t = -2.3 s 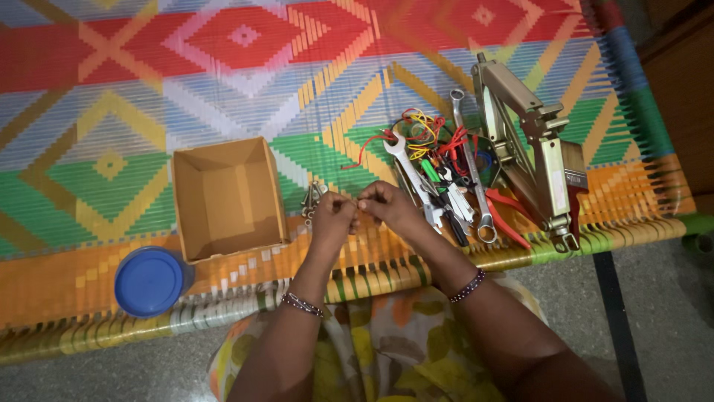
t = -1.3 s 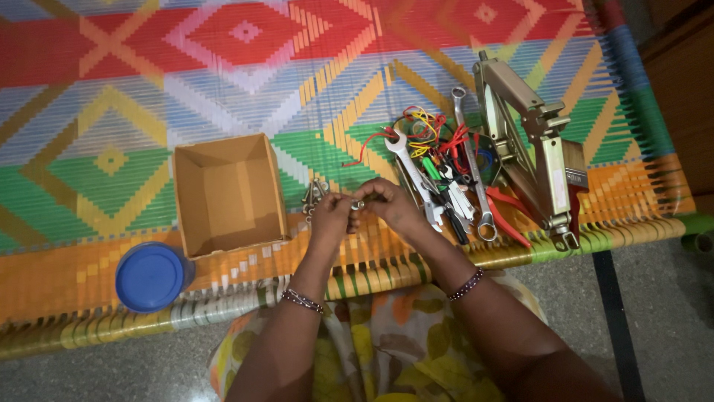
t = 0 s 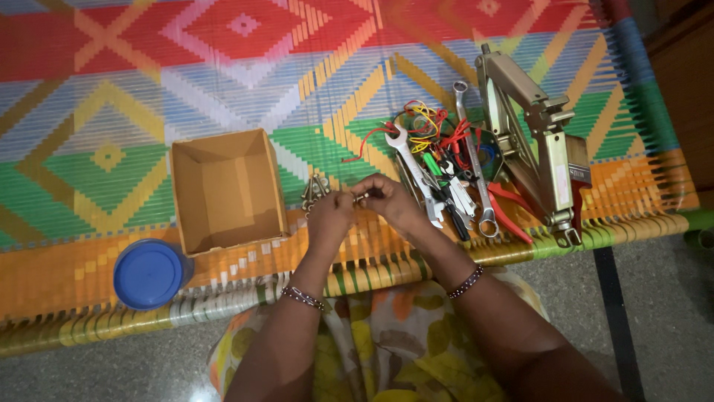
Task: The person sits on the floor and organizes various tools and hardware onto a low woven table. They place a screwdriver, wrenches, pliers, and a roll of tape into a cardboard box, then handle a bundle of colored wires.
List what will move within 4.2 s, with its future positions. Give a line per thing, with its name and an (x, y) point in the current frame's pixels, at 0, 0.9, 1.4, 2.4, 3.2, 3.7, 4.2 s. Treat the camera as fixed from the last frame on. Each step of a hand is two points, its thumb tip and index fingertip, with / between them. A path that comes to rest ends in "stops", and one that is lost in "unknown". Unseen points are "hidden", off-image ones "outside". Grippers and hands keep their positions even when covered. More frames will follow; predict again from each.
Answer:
steel bolt: (361, 198) (367, 198) (367, 195) (361, 195) (404, 176) hidden hidden
steel bolt: hidden hidden hidden hidden (394, 206) (381, 200) (367, 194)
small steel nut: (355, 200) hidden hidden (339, 195) hidden hidden hidden
left hand: (346, 196)/(351, 204) (355, 199)/(355, 202) (358, 197)/(358, 197) (342, 192)/(342, 192) (337, 208)/(352, 179) (352, 222)/(346, 187) (356, 201)/(364, 185)
right hand: (361, 203)/(357, 191) (359, 208)/(356, 195) (363, 204)/(356, 189) (367, 200)/(365, 189) (394, 180)/(391, 170) (384, 197)/(380, 191) (373, 194)/(365, 182)

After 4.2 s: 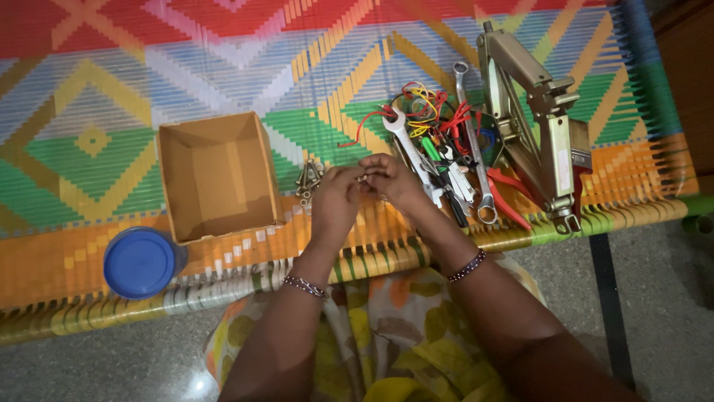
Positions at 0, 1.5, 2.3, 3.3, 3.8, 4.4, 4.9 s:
left hand: (353, 186)/(361, 169) (352, 175)/(348, 178) (350, 180)/(345, 180) (344, 176)/(339, 180) (346, 177)/(338, 182) (351, 182)/(349, 179) (348, 181)/(346, 182)
right hand: (370, 179)/(362, 167) (359, 182)/(361, 179) (360, 179)/(358, 174) (357, 175)/(359, 183) (357, 180)/(358, 183) (359, 180)/(358, 182) (361, 177)/(360, 175)

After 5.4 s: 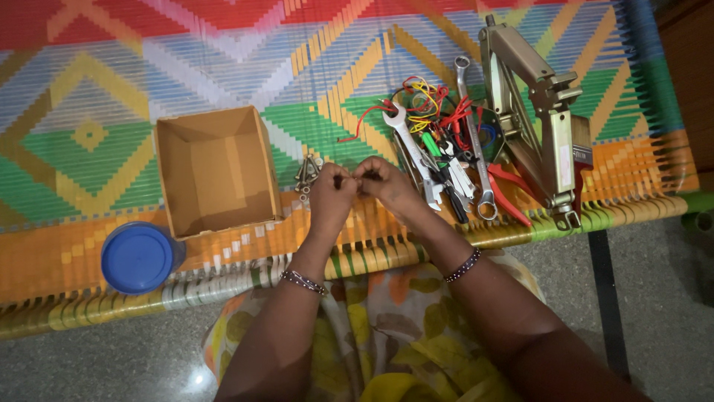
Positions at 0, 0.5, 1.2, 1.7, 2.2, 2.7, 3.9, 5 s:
right hand: (358, 182)/(358, 175) (369, 168)/(367, 165) (361, 176)/(361, 172) (364, 170)/(361, 165) (362, 178)/(361, 177) (364, 170)/(362, 166) (364, 179)/(361, 171) (362, 175)/(359, 172)

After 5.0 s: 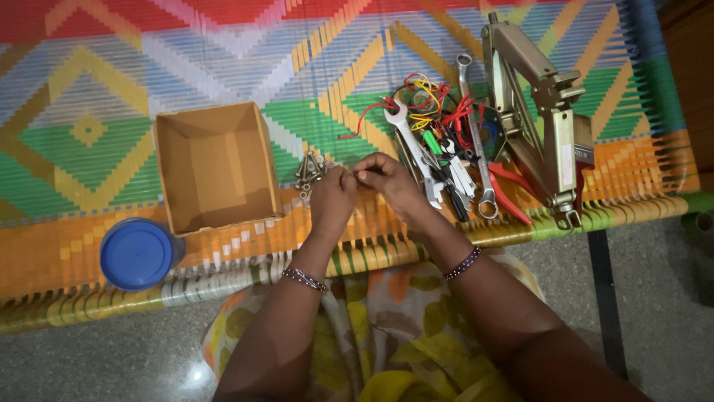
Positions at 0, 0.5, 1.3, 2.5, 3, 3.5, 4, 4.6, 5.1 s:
open cardboard box: (216, 169) (216, 169) (216, 169) (216, 169) (216, 169) (216, 169) (216, 169) (287, 171) (298, 202)
steel bolt: (355, 172) (357, 183) (365, 180) (381, 167) (362, 174) (345, 180) (333, 164) hidden hidden
left hand: (349, 172)/(347, 177) (348, 174)/(356, 182) (354, 178)/(351, 182) (327, 173)/(325, 156) (353, 190)/(302, 157) (348, 193)/(304, 163) (344, 192)/(316, 157) (331, 236)/(325, 211) (352, 259)/(348, 233)
right hand: (362, 173)/(359, 170) (356, 173)/(349, 173) (357, 186)/(354, 176) (373, 174)/(362, 159) (384, 179)/(384, 166) (352, 181)/(346, 156) (367, 169)/(356, 154) (462, 188)/(465, 179) (456, 220)/(454, 195)

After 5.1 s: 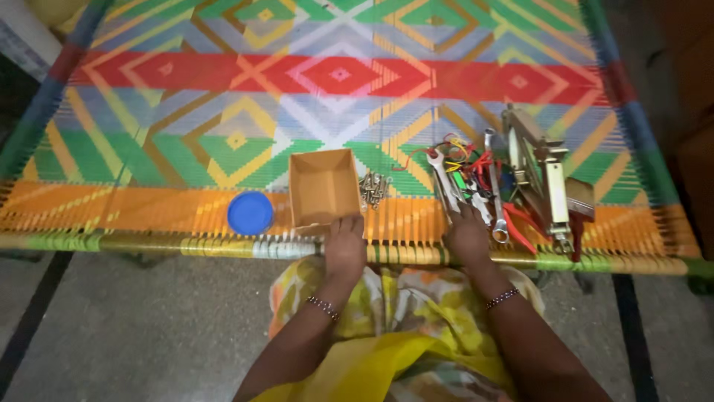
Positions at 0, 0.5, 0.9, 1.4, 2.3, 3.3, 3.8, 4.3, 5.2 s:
open cardboard box: (325, 192) (289, 172) (289, 172) (289, 172) (289, 172) (289, 172) (289, 172) (289, 172) (298, 181)
thin screwdriver with round black knob: hidden hidden hidden hidden hidden (401, 176) (371, 179) (300, 113) (402, 235)
chrome socket: hidden hidden hidden hidden (372, 208) (388, 206) (384, 206) stops
left hand: (359, 241)/(359, 220) outside/(528, 394) outside (409, 236)/(411, 226) (369, 210)/(369, 198) (385, 210)/(381, 196) (384, 204)/(383, 203) (329, 164)/(323, 153) (267, 194)/(256, 187)
right hand: (451, 232)/(449, 211) (461, 195)/(463, 185) (464, 196)/(465, 189) (437, 209)/(439, 192) (397, 195)/(393, 180) (419, 202)/(419, 201) (390, 220)/(388, 212) (441, 207)/(437, 196) (447, 205)/(451, 193)

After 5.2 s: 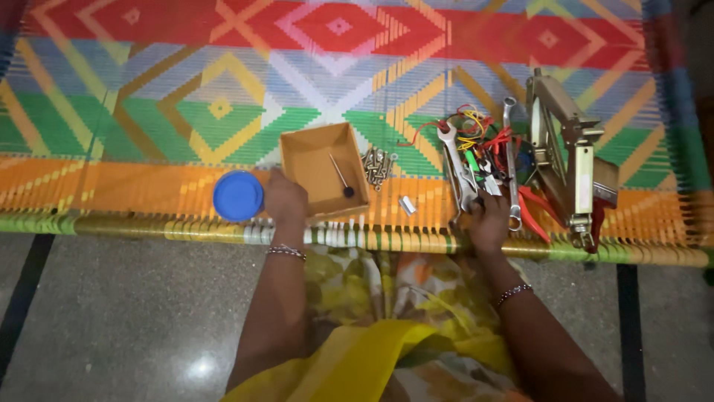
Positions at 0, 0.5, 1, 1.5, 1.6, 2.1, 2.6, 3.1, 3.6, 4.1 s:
open cardboard box: (324, 171) (407, 218) (408, 266) (410, 253) (415, 253) (411, 254) (407, 260) (408, 256) (402, 253) (402, 253)
black-handled screwdriver: (477, 199) (512, 210) (475, 231) (434, 255) (426, 260) (426, 260) (426, 260) (426, 260) (416, 256) (424, 262)
small silver wrench: hidden hidden hidden hidden hidden hidden (492, 187) (489, 188) (487, 184) (448, 199)
left hand: (292, 183)/(281, 175) (364, 231)/(345, 188) (382, 280)/(353, 232) (371, 251)/(392, 208) (378, 250)/(392, 205) (368, 237)/(385, 202) (366, 233)/(384, 210) (372, 226)/(379, 197) (414, 253)/(418, 230) (413, 266)/(421, 253)
right hand: (476, 205)/(482, 192) (503, 208)/(516, 193) (423, 279)/(420, 249) (431, 253)/(425, 246) (473, 223)/(466, 211) (477, 215)/(476, 198) (451, 216)/(457, 194) (472, 208)/(479, 201) (488, 200)/(491, 199) (445, 221)/(446, 218)

